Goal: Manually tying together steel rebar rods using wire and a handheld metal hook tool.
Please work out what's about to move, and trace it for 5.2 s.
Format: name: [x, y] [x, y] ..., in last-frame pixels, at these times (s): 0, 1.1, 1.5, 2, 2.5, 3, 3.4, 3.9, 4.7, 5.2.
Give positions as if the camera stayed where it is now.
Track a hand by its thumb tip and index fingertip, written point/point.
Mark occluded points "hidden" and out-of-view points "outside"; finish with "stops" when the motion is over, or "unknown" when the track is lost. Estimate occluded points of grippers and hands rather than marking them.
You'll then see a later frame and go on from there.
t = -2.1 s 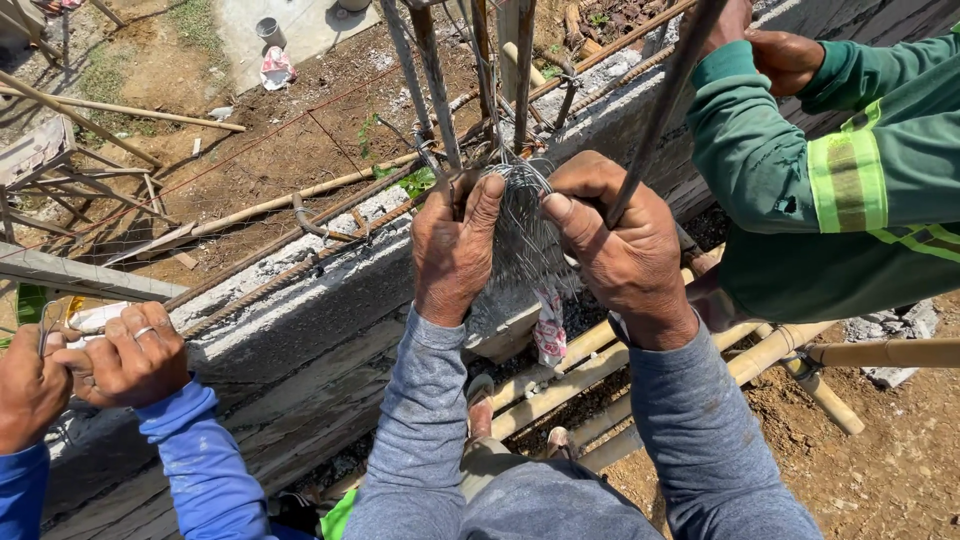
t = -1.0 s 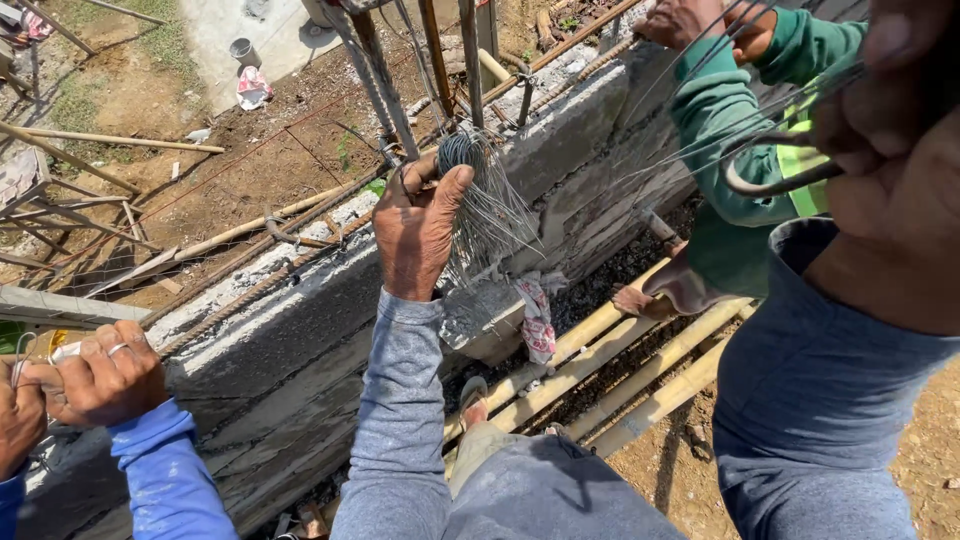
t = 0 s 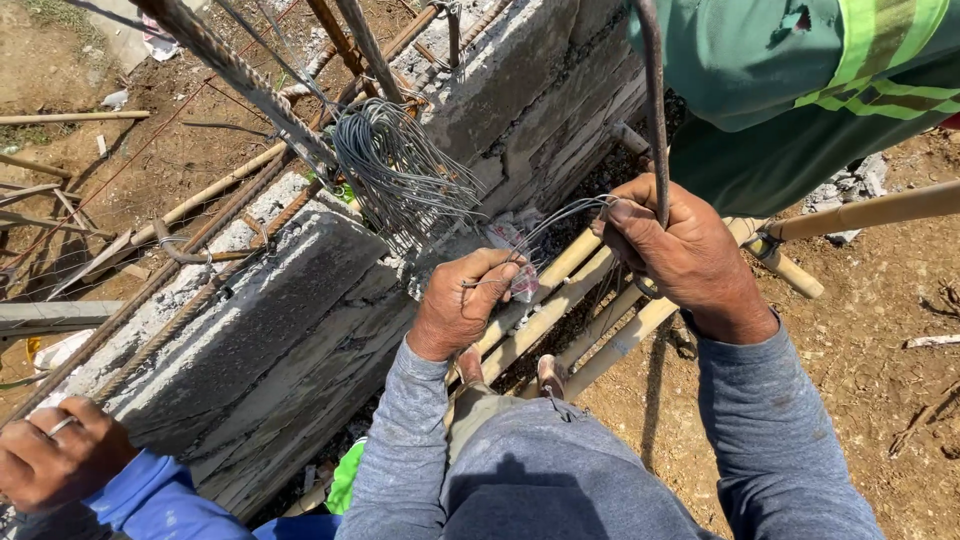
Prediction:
metal hook tool: [658, 135] [898, 288] [854, 317] [838, 335] [829, 340] [818, 384] [579, 260] [672, 281] [698, 301] [695, 374]
small bunch of tie wires: [562, 220] [658, 303] [618, 305] [615, 305] [609, 308] [591, 334] [542, 307] [612, 296] [624, 331] [655, 421]
left hand: [512, 269]/[520, 263] [437, 177]/[492, 165] [378, 165]/[457, 150] [358, 174]/[449, 164] [325, 183]/[422, 170] [330, 181]/[424, 170] [454, 203]/[529, 233] [581, 254]/[609, 250] [387, 117]/[244, 78] unknown
right hand: [618, 207]/[608, 217] [811, 298]/[787, 306] [751, 324]/[739, 320] [749, 332]/[738, 328] [756, 335]/[738, 338] [711, 372]/[696, 366] [576, 317]/[564, 312] [633, 308]/[616, 287] [672, 330]/[659, 336] [677, 402]/[669, 415]

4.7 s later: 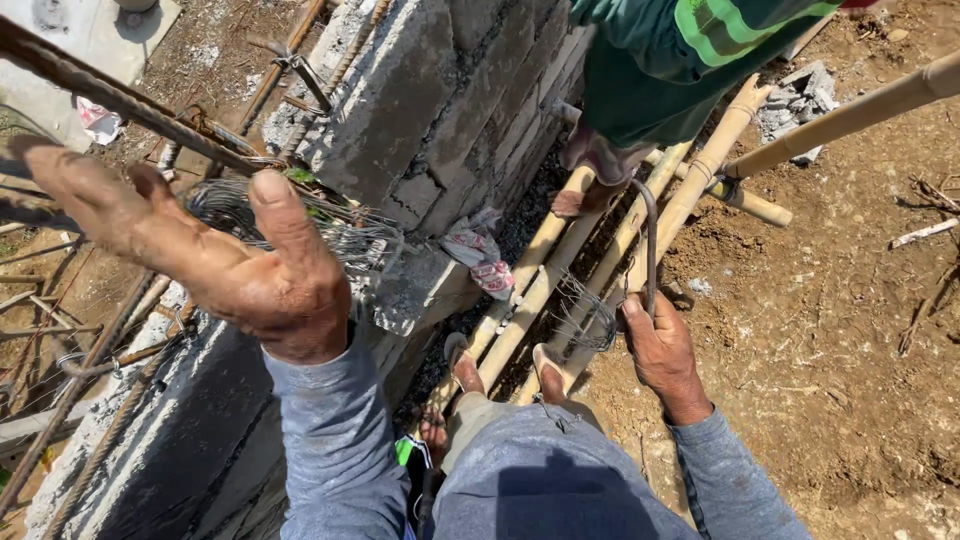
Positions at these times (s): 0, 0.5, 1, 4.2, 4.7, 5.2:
metal hook tool: [651, 270] [676, 337] [673, 374] hidden outside outside
small bunch of tie wires: [588, 315] [648, 392] [635, 396] hidden outside outside
right hand: [632, 304]/[623, 311] [664, 368]/[661, 383] [666, 392]/[666, 400] unknown

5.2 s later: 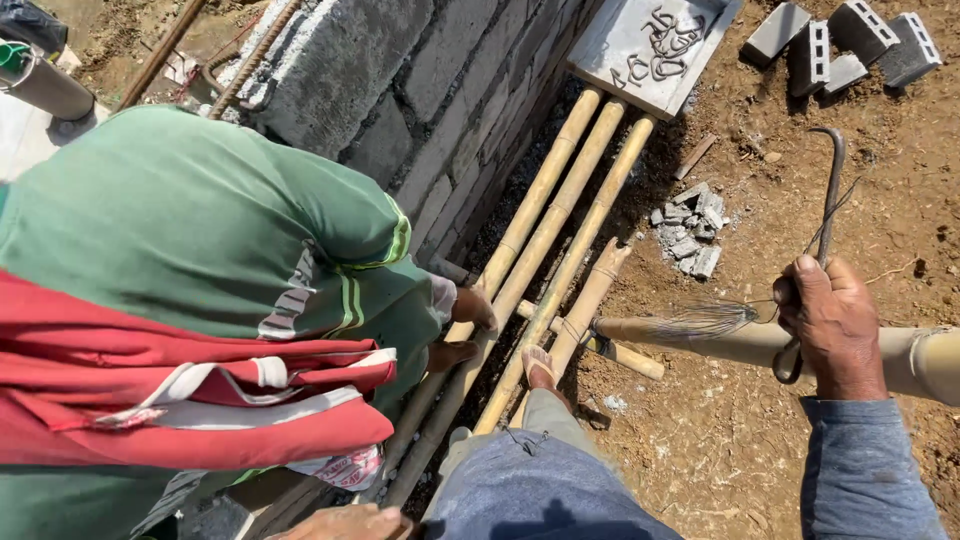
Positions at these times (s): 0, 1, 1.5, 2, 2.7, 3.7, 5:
metal hook tool: [822, 247] [700, 280] [581, 161] outside outside outside outside
small bunch of tie wires: [705, 320] [630, 318] [536, 205] [474, 71] outside outside outside
left hand: outside/[376, 512] [360, 47]/[351, 44] outside outside [289, 10]/outside outside outside
right hand: [805, 258]/[793, 276] [689, 289]/[676, 313] [572, 184]/[568, 209] [505, 27]/[503, 49] outside outside outside

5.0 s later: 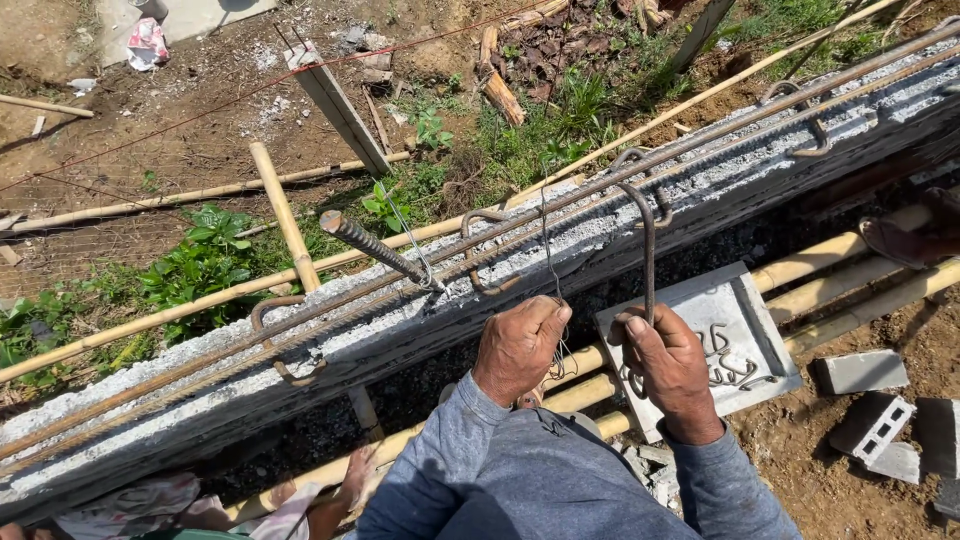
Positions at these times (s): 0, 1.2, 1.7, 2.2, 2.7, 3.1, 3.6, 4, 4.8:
metal hook tool: [650, 278] [596, 177] [596, 190] [570, 191] [570, 190] [668, 244] [585, 299] [542, 355] [426, 397]
small bunch of tie wires: [558, 337] [561, 330] [552, 317] [557, 302] [583, 286] [571, 300] [562, 310] [538, 366] [538, 366]
bent steel rebar clip: [273, 345] [273, 345] [273, 345] [273, 345] [273, 345] [273, 345] [273, 345] [273, 345] [230, 417]
left hand: [568, 312]/[563, 319] [567, 315]/[559, 316] [528, 331]/[525, 323] [564, 326]/[558, 314] [602, 303]/[594, 295] [559, 318]/[561, 300] [550, 321]/[544, 299] [512, 350]/[510, 350] [306, 402]/[329, 402]
right hand: [636, 322]/[620, 321] [563, 238]/[585, 163] [579, 238]/[589, 187] [569, 242]/[571, 192] [575, 247]/[578, 195] [629, 268]/[615, 268] [583, 313]/[570, 299] [545, 371]/[536, 361] [421, 418]/[409, 411]

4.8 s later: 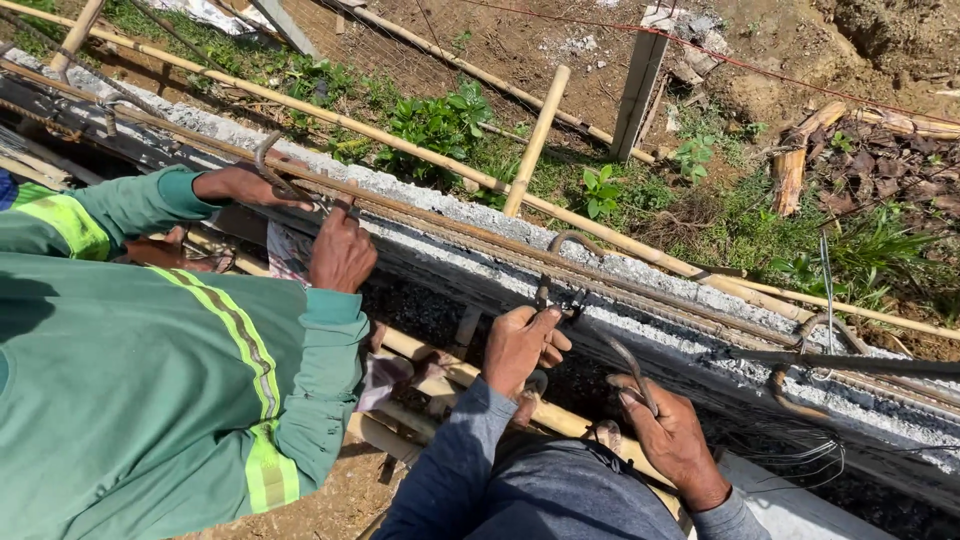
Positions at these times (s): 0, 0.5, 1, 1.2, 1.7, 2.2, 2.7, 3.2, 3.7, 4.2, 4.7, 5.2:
metal hook tool: [641, 382] [636, 379] [628, 377] [626, 373] [617, 378] [616, 376] [588, 340] [596, 342] [593, 203] [559, 210] [574, 209] [573, 206]
bent steel rebar clip: [546, 280] [526, 280] [535, 277] [541, 282] [531, 263] [529, 269] [513, 267] [543, 279] [542, 287] [525, 284] [511, 282] [511, 301]
left hand: [551, 308]/[558, 320] [533, 305]/[547, 314] [525, 301]/[528, 282] [532, 294]/[521, 268] [521, 277]/[513, 271] [519, 291]/[511, 281] [507, 288]/[504, 284] [526, 298]/[519, 290] [526, 303]/[516, 290] [498, 309]/[498, 297] [487, 297]/[491, 296] [496, 313]/[503, 301]
right hand: [626, 394]/[614, 380] [620, 390]/[607, 378] [615, 391]/[603, 381] [615, 394]/[601, 381] [610, 398]/[596, 389] [610, 395]/[596, 385] [596, 375]/[589, 370] [607, 379]/[594, 375] [591, 236]/[614, 250] [569, 249]/[590, 246] [575, 254]/[601, 253] [575, 249]/[600, 253]

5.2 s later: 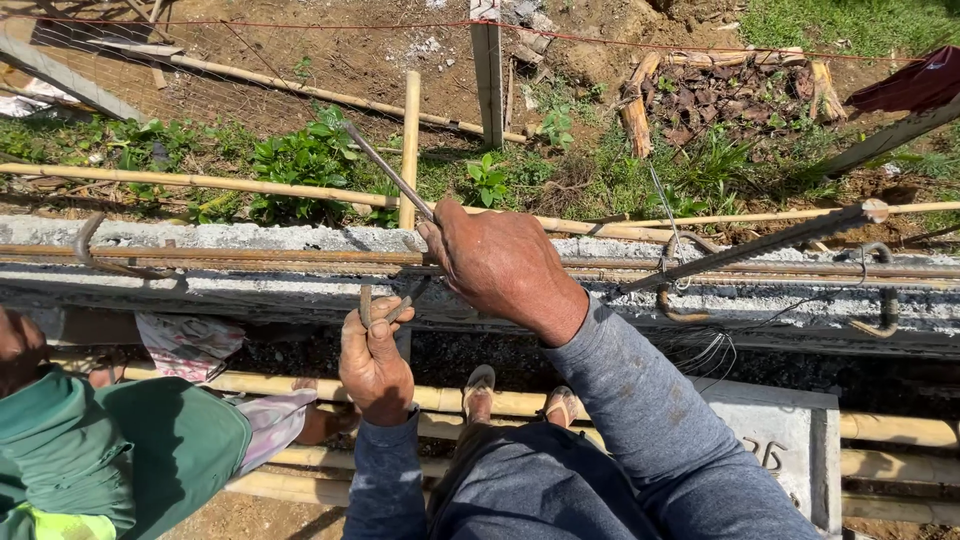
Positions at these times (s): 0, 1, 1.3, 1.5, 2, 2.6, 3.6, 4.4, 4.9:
metal hook tool: [408, 192] [594, 325] [633, 365] [607, 384] [745, 419] [724, 166] [949, 448] [462, 285] [405, 228]
bent steel rebar clip: [369, 309] [412, 285] [380, 291] [376, 303] [354, 302] [359, 302] [392, 308] [404, 307] [401, 314]
single tie wire: hidden hidden hidden hidden hidden hidden [773, 352] [441, 314] [303, 270]
left hand: [378, 322]/[385, 307] [427, 293]/[447, 292] [394, 300]/[416, 298] [389, 310]/[412, 309] [351, 301]/[378, 298] [366, 299]/[387, 296] [385, 314]/[401, 303] [413, 321]/[420, 320] [416, 322]/[407, 315]
right hand: [424, 235]/[452, 231] [602, 370]/[588, 396] [638, 394]/[621, 430] [587, 459]/[568, 449] [704, 494]/[691, 501] [696, 205]/[688, 171] [874, 410]/[917, 368] [496, 339]/[507, 327] [442, 278]/[467, 271]

